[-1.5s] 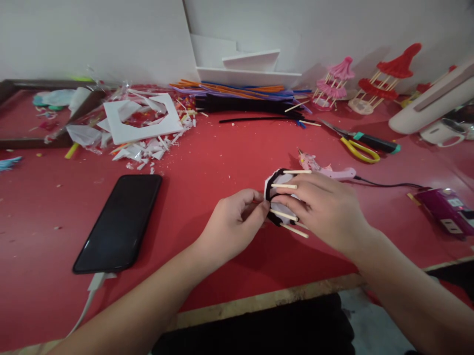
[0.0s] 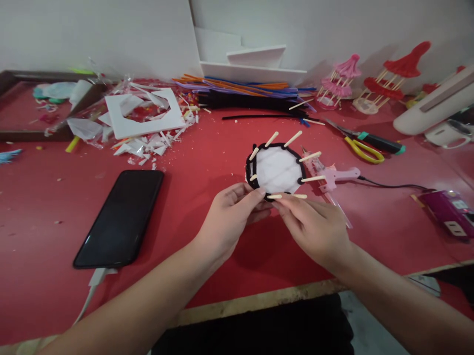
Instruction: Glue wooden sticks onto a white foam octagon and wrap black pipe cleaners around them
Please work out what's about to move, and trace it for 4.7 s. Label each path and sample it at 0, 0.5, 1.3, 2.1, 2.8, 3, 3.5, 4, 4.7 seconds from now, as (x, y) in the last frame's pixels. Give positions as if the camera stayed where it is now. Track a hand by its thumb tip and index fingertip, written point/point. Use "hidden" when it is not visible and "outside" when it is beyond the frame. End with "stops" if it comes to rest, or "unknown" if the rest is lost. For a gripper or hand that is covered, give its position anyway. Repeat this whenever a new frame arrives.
white foam octagon with wooden sticks and black pipe cleaner: (276, 172) (280, 172) (275, 166) (272, 169) (291, 194) (291, 200) stops
left hand: (269, 188)/(263, 198) (274, 190)/(266, 197) (268, 186)/(269, 191) (267, 187)/(267, 188) (274, 206)/(277, 206) (279, 211)/(282, 207) (280, 215)/(286, 207) (278, 214)/(285, 206) (284, 213)/(290, 205)
right hand: (282, 205)/(276, 197) (283, 205)/(278, 200) (290, 206)/(278, 197) (291, 202)/(290, 185) (317, 203)/(298, 203) (299, 199)/(286, 198) (295, 200)/(291, 198) (293, 202)/(294, 208) (291, 201)/(295, 209)

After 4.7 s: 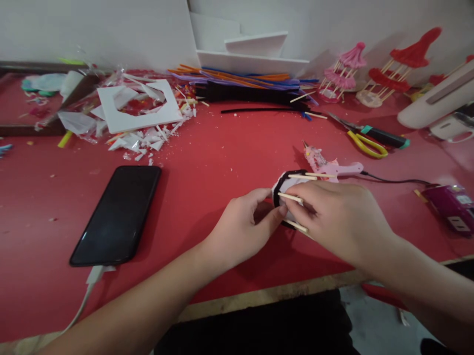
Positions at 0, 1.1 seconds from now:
white foam octagon with wooden sticks and black pipe cleaner: (293, 197) (284, 190)
left hand: (284, 209)/(290, 201) (270, 194)/(276, 199)
right hand: (292, 197)/(296, 205) (284, 192)/(280, 197)

